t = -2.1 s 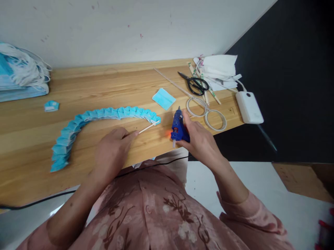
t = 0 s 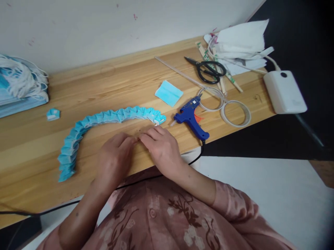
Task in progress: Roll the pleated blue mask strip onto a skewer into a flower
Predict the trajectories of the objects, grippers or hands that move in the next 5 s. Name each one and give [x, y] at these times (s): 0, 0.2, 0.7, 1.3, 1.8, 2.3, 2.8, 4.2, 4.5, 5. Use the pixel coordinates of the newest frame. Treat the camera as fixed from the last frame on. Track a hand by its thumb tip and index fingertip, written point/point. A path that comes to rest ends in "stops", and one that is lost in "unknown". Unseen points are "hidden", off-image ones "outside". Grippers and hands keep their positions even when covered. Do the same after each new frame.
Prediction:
right hand: [142, 139]/[139, 141] [141, 140]/[139, 140] [143, 142]/[136, 137] [171, 132]/[163, 125] [172, 129]/[162, 124] [169, 124]/[161, 123] [172, 122]/[171, 119] [151, 135]/[146, 133] stops

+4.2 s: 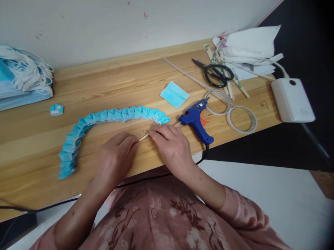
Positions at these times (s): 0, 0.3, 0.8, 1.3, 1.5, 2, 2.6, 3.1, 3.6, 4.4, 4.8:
right hand: [154, 136]/[149, 133] [156, 136]/[148, 133] [155, 138]/[148, 134] [162, 139]/[154, 133] [178, 126]/[173, 125] [170, 121]/[169, 121] [167, 122]/[169, 123] [170, 127]/[167, 124] [151, 145]/[145, 138] [142, 138]/[141, 139] [142, 138]/[140, 140]

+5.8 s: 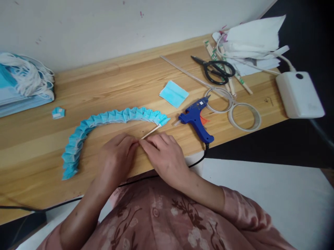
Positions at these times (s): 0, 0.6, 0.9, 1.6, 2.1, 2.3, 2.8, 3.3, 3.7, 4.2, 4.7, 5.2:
blue hot glue gun: [194, 114] [194, 114] [194, 114] [194, 114] [194, 114] [194, 114] [194, 114] [194, 114] [194, 114] [194, 114] [193, 114] [206, 112]
wooden skewer: [146, 135] [144, 137] [143, 137] [145, 133] [139, 139] [137, 140] [142, 136] [141, 136] [139, 138] [140, 137] [142, 135] [141, 135]
right hand: [145, 147]/[140, 141] [147, 149]/[141, 144] [147, 148]/[142, 144] [145, 144]/[137, 137] [142, 138]/[141, 141] [143, 138]/[141, 141] [147, 149]/[139, 142] [148, 148]/[139, 140] [146, 144]/[139, 136] [145, 143]/[139, 135] [195, 124]/[194, 109] [203, 125]/[212, 103]

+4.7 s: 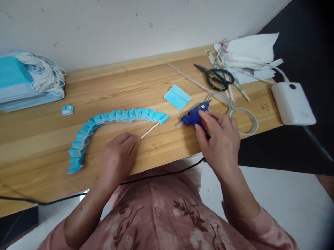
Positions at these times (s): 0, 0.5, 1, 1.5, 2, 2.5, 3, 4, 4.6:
blue hot glue gun: [195, 116] [207, 115] [203, 115] [192, 118] [191, 117] [192, 116] [197, 115] hidden [228, 117]
right hand: [197, 125]/[197, 112] [205, 127]/[213, 106] [190, 122]/[190, 108] [181, 117]/[180, 100] [179, 117]/[178, 101] [177, 119]/[179, 100] [180, 119]/[185, 98] unknown

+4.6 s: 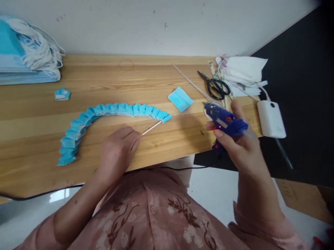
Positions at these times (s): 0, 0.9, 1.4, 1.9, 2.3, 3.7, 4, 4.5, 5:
blue hot glue gun: [225, 123] [181, 111] [181, 110] [180, 111] [183, 111] hidden [201, 120] [199, 113] [199, 113]
right hand: [213, 131]/[232, 100] [179, 113]/[173, 105] [178, 113]/[174, 105] [177, 114]/[172, 107] [178, 115]/[175, 106] unknown

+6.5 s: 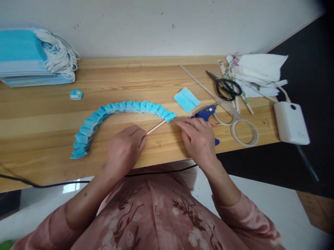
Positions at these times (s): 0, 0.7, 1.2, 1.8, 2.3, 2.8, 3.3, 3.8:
right hand: [185, 126]/[174, 123] [177, 118]/[170, 116] [174, 119]/[169, 117] [170, 116]/[169, 120] [174, 112]/[169, 115] [176, 127]/[168, 121] [176, 125]/[166, 118] [173, 120]/[166, 119]

